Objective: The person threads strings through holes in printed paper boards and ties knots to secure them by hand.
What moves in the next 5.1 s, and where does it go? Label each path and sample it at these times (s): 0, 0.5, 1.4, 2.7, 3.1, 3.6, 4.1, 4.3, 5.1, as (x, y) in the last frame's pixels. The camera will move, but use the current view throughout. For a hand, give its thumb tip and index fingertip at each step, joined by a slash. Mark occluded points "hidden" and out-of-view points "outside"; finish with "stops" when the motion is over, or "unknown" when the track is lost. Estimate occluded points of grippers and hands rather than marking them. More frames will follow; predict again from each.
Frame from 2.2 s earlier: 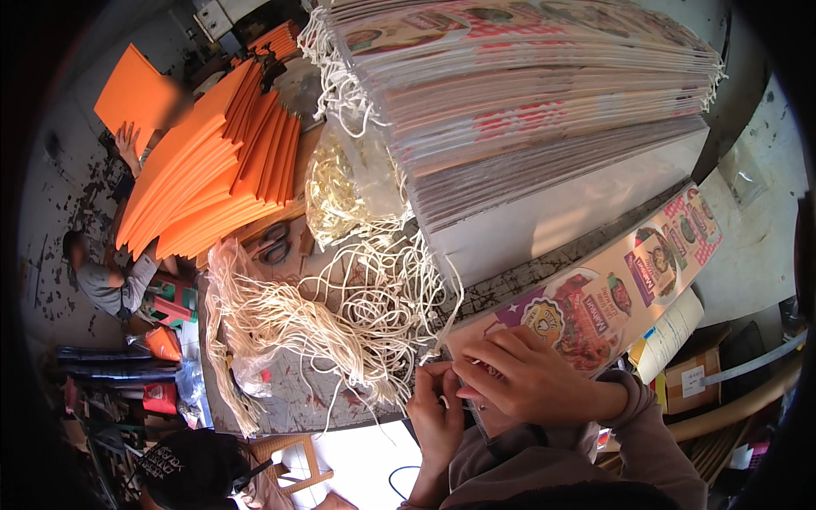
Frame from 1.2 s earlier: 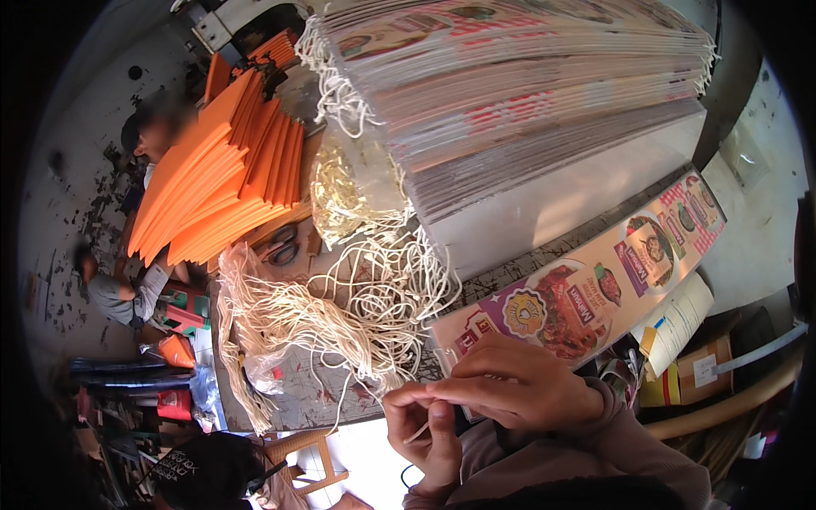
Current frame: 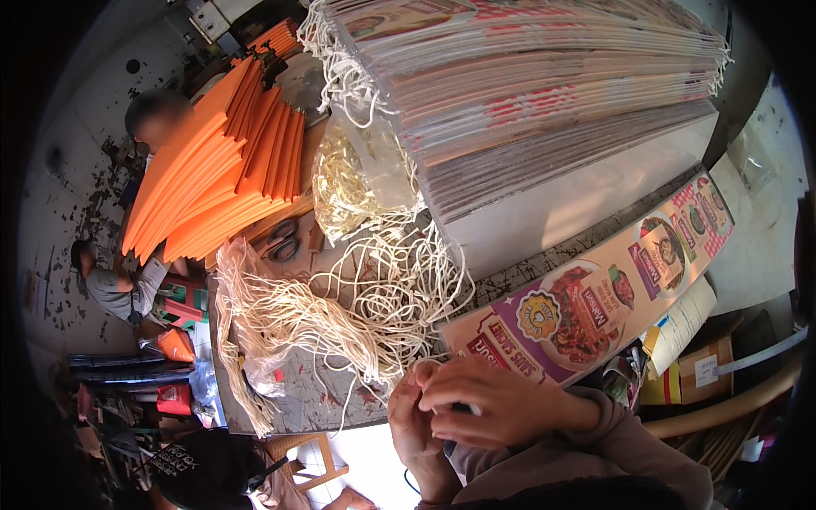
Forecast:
white string: (425, 374) (443, 369) (440, 365) (440, 365) (442, 374) (438, 366) (445, 369) (445, 370) (425, 388)
left hand: (386, 393)/(432, 369) (450, 377)/(447, 371) (435, 367)/(426, 358) (447, 370)/(419, 354) (440, 373)/(423, 366) (435, 372)/(426, 368) (439, 370)/(425, 371) (443, 376)/(430, 378) (422, 399)/(408, 397)
right hand: (444, 430)/(437, 425) (452, 371)/(455, 359) (448, 375)/(448, 361) (449, 371)/(451, 358) (453, 385)/(450, 368) (449, 381)/(445, 361) (454, 364)/(448, 354) (463, 363)/(454, 359) (450, 386)/(433, 370)

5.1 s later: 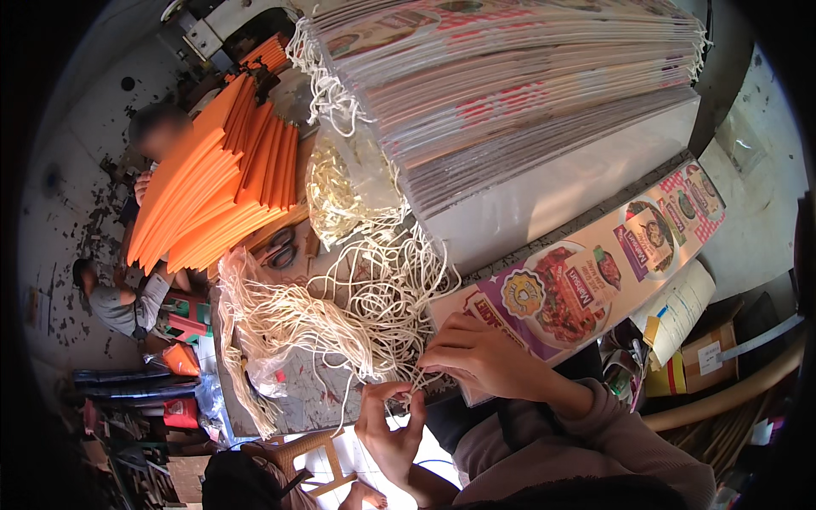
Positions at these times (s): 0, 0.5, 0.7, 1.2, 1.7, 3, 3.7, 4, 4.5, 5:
printed paper board: (595, 272) (595, 272) (604, 280) (608, 195) (578, 183) stops
white string: (420, 381) (417, 387) (433, 387) (449, 306) (439, 286) hidden hidden hidden hidden hidden
white string: hidden hidden hidden hidden hidden (394, 386) (601, 346) (607, 340) (546, 357) (542, 364)
left hand: (418, 393)/(403, 391) (396, 398)/(384, 398) (391, 386)/(377, 385) (386, 327)/(376, 320) (428, 365)/(400, 341) (433, 403)/(430, 400) (463, 408)/(467, 394) (463, 419)/(462, 401) (471, 436)/(473, 433) (470, 438)/(472, 433)
right hand: (444, 378)/(426, 363) (456, 389)/(437, 357) (505, 416)/(497, 355) (658, 210)/(648, 186) (570, 178)/(563, 152) (497, 377)/(487, 364) (772, 313)/(767, 320) (698, 325)/(699, 324) (554, 357)/(550, 345) (551, 364)/(546, 356)

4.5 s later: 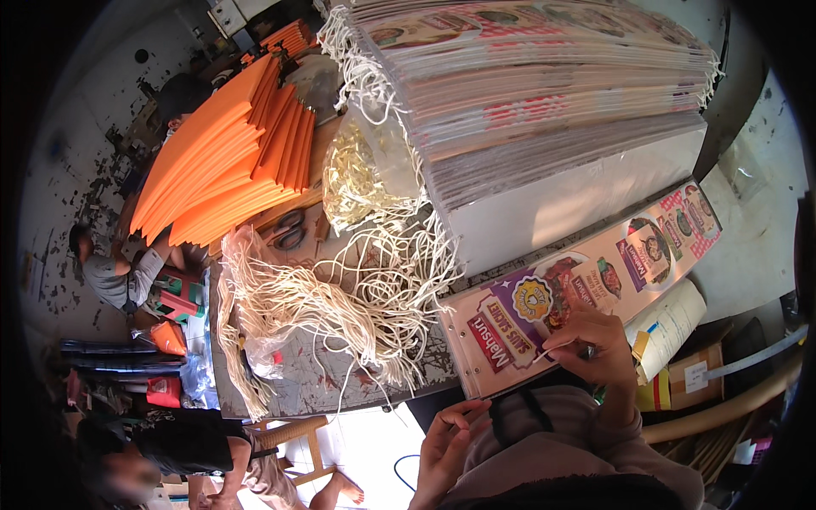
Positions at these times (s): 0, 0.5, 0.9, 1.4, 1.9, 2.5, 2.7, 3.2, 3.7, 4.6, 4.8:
printed paper board: (599, 283) (599, 283) (599, 283) (609, 278) (610, 281) (560, 309) (561, 312) (573, 311) (584, 298) (592, 305) (595, 307)
white string: (546, 354) (542, 360) (537, 360) (501, 370) (491, 377) (489, 395) (534, 372) (532, 381) (564, 331) (504, 417) (507, 424)
left hand: (466, 429)/(468, 425) (466, 431)/(468, 425) (458, 431)/(462, 420) (480, 380)/(490, 365) (484, 378)/(492, 367) (369, 401)/(390, 374) (370, 409)/(381, 378) (379, 382)/(384, 380) (389, 372)/(403, 361) (445, 380)/(434, 351) (447, 384)/(452, 363)
right hand: (552, 355)/(550, 343) (550, 361)/(546, 352) (545, 360)/(543, 350) (513, 373)/(511, 361) (504, 387)/(501, 364) (591, 389)/(589, 376) (682, 297)/(660, 323) (680, 232)/(674, 261) (489, 417)/(485, 390) (504, 348)/(500, 330) (481, 380)/(479, 370)

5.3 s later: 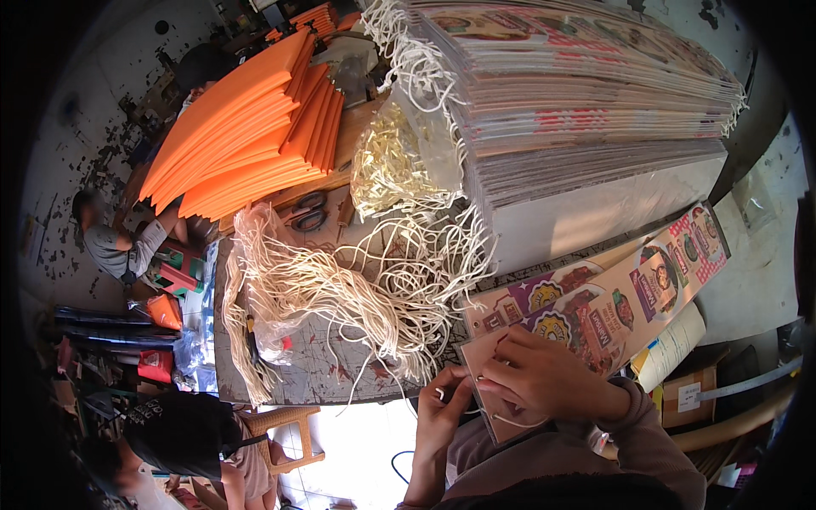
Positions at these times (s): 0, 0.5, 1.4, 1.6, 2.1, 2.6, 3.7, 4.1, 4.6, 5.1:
printed paper board: (615, 317) (614, 295) stops
white string: (515, 423) (436, 376) (447, 372) (471, 373) (488, 377) (464, 365) (456, 363) (466, 353) (453, 355) (460, 350)
left hand: (468, 381)/(476, 371) (367, 388)/(376, 386) (421, 419)/(427, 335) (432, 427)/(455, 339) (447, 435)/(472, 345) (441, 373)/(462, 374) (456, 363)/(428, 344) (469, 366)/(459, 356) (444, 360)/(438, 354) (446, 360)/(438, 349)
right hand: (487, 394)/(490, 369) (507, 346)/(519, 315) (467, 392)/(474, 374) (468, 387)/(479, 370) (484, 383)/(491, 371) (476, 384)/(475, 381) (467, 371)/(465, 358) (476, 362)/(471, 350) (472, 363)/(460, 351) (485, 346)/(476, 334)

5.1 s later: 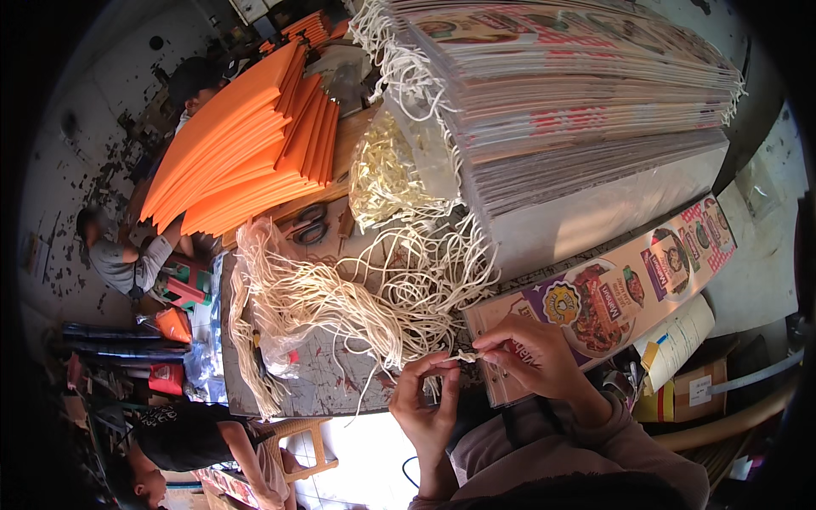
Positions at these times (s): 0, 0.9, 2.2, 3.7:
printed paper board: (622, 291) (622, 291) (623, 287) (645, 293)
white string: (464, 358) (464, 365) (460, 370) (470, 384)
left hand: (451, 368)/(442, 358) (453, 374)/(426, 351) (432, 405)/(426, 403) (409, 369)/(389, 365)
right hand: (490, 354)/(480, 342) (487, 358)/(477, 349) (516, 323)/(511, 320) (599, 382)/(598, 348)

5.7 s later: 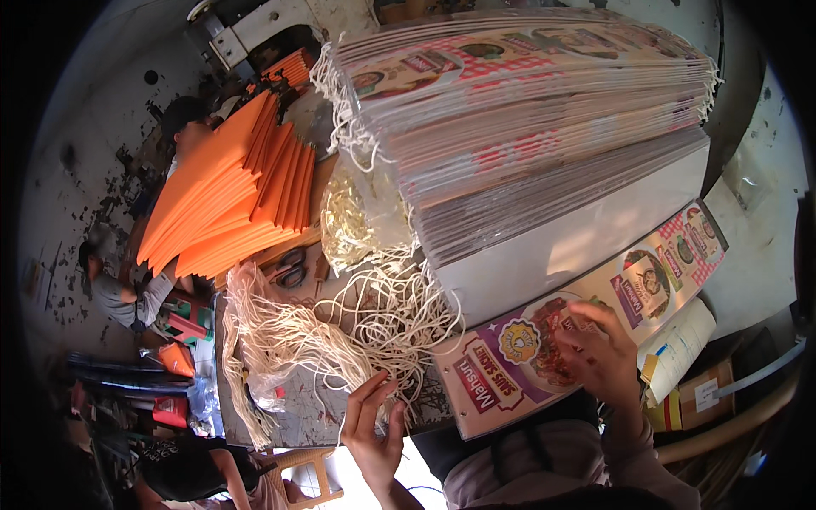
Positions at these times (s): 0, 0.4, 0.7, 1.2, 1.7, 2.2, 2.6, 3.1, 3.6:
white string: hidden hidden (404, 412) (431, 418) (523, 442) (590, 364) (532, 400) (479, 421) (473, 426)
left hand: (405, 403)/(394, 382) (423, 420)/(411, 412) (424, 425)/(414, 425) (458, 434)/(448, 438) (464, 443)/(458, 439) (474, 437)/(449, 412) (452, 433)/(455, 411) (458, 426)/(469, 419) (463, 426)/(473, 412)
right hand: (564, 354)/(564, 331) (498, 416)/(493, 404) (489, 430)/(483, 420) (503, 449)/(497, 436) (676, 439)/(663, 446) (600, 358)/(598, 345) (543, 394)/(541, 379) (501, 435)/(486, 415) (496, 435)/(483, 420)

